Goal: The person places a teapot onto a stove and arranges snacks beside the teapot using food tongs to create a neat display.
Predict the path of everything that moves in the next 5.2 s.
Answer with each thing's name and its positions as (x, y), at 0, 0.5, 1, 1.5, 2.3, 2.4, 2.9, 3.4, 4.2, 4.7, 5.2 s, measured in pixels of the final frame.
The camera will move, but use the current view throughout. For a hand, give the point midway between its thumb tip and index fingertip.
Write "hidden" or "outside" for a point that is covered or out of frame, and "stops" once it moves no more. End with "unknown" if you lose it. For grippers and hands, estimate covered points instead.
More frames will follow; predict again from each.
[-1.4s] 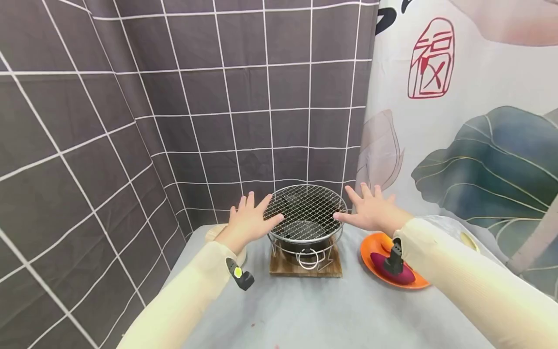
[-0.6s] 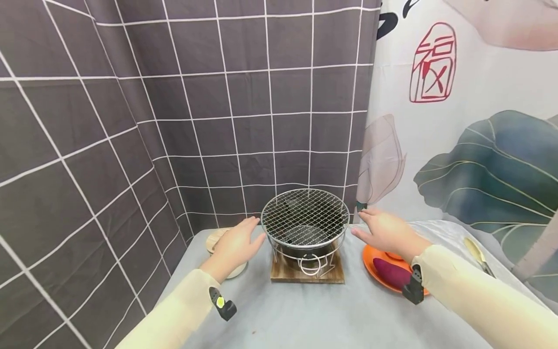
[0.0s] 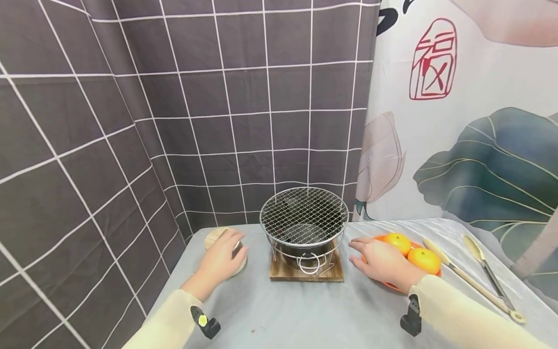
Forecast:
left hand: (248, 242) (223, 249) (208, 252) (204, 254) (209, 257) (209, 258) (212, 264) (214, 271) (213, 271) (212, 272) (211, 266)
right hand: (354, 252) (343, 271) (336, 280) (331, 282) stops

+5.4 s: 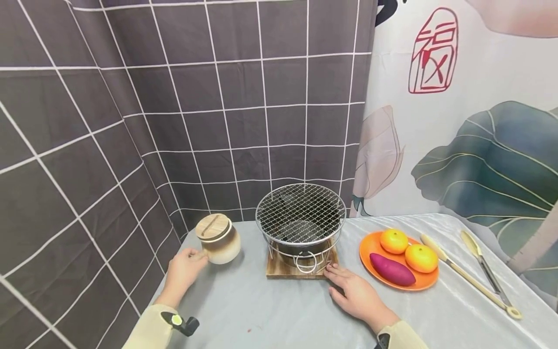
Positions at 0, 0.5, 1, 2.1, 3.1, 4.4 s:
ceramic teapot with side handle: (219, 240) (221, 218) (224, 200) (246, 177) (272, 173) (281, 182)
left hand: (206, 259) (206, 236) (209, 217) (228, 192) (256, 186) (265, 193)

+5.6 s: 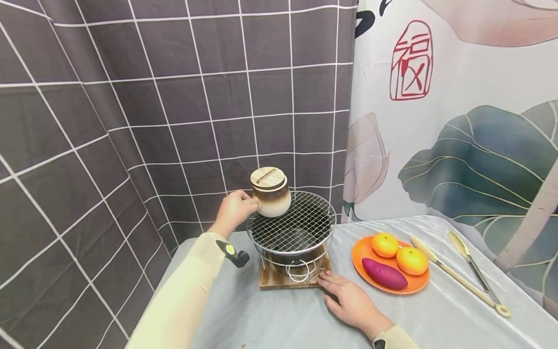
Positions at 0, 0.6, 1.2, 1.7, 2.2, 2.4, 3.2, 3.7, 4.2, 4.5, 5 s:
left hand: (257, 205) (257, 206) (258, 206) (258, 204) (254, 199) (250, 196) (250, 230) (262, 264) (276, 282) (278, 286) (279, 290)

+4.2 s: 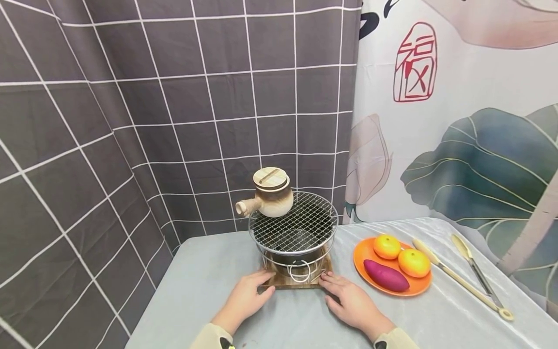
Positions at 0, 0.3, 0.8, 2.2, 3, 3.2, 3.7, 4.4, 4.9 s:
left hand: (277, 282) (279, 286) (280, 290) stops
right hand: (326, 291) (326, 291) (326, 292) (329, 290) (396, 248) (416, 241) (459, 243) (483, 272) (479, 281)

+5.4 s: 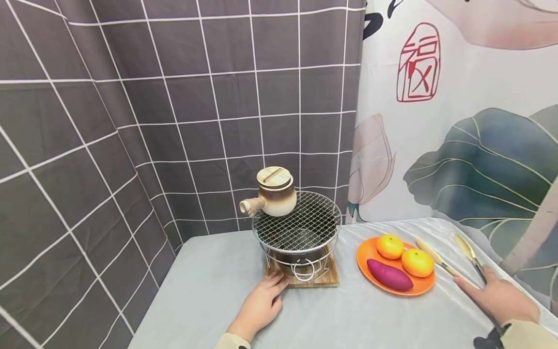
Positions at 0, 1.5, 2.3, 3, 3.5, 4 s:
cream-tipped food tongs: (469, 274) (486, 263) (487, 258) (479, 270) (473, 279) (470, 283)
right hand: (481, 279) (502, 267) (507, 258) unknown

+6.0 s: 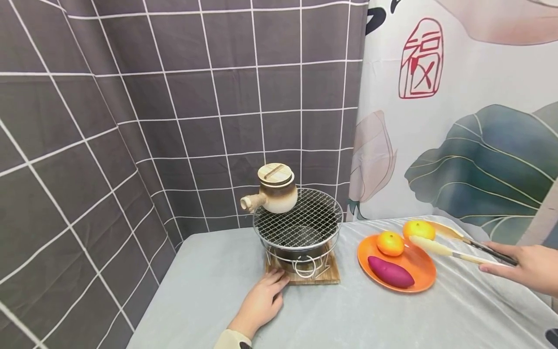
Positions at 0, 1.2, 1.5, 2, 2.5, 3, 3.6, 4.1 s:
cream-tipped food tongs: hidden (417, 205) (401, 199) (372, 196) (350, 197) (343, 200) stops
orange mandarin: hidden (373, 194) (359, 190) (336, 189) (317, 192) (312, 195) stops

